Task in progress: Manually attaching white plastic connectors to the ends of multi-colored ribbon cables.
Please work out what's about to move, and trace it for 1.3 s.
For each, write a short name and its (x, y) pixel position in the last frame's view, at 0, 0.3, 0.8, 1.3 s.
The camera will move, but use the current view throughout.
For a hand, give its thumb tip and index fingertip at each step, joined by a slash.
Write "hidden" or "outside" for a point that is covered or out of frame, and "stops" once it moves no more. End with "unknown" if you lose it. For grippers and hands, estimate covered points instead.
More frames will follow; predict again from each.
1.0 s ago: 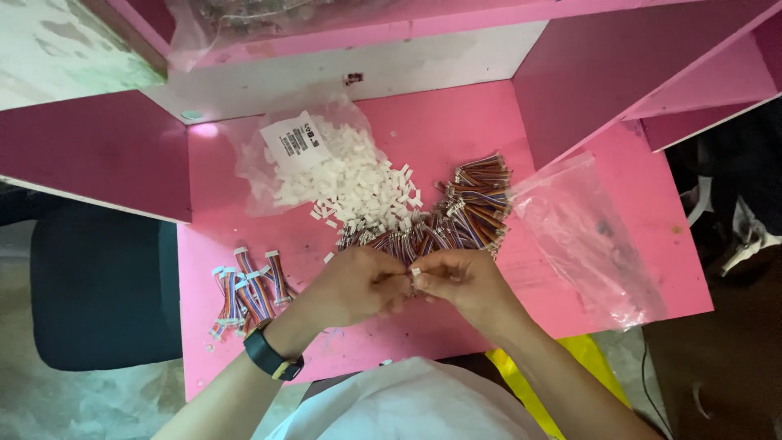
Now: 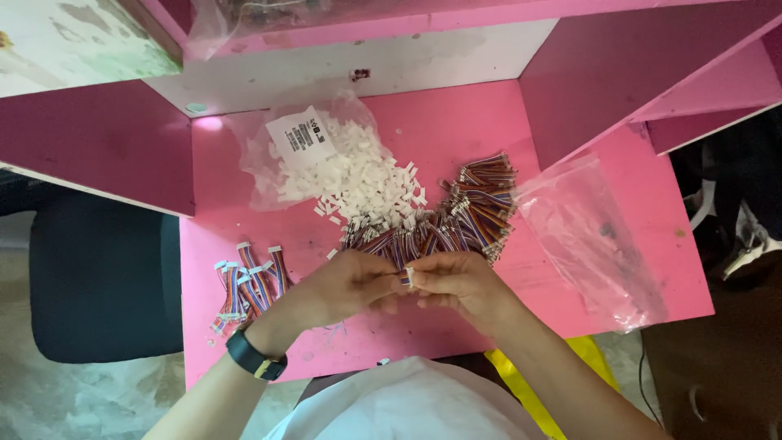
multi-colored ribbon cable: (396, 280) (379, 274) (276, 297) hidden
white plastic connector: (411, 277) (391, 271) (292, 273) hidden
left hand: (393, 283)/(400, 303) (368, 277)/(370, 293) (266, 279)/(266, 278) (301, 269)/(308, 261)
right hand: (417, 283)/(409, 272) (400, 276)/(394, 268) (352, 195)/(368, 164) (370, 166)/(375, 181)

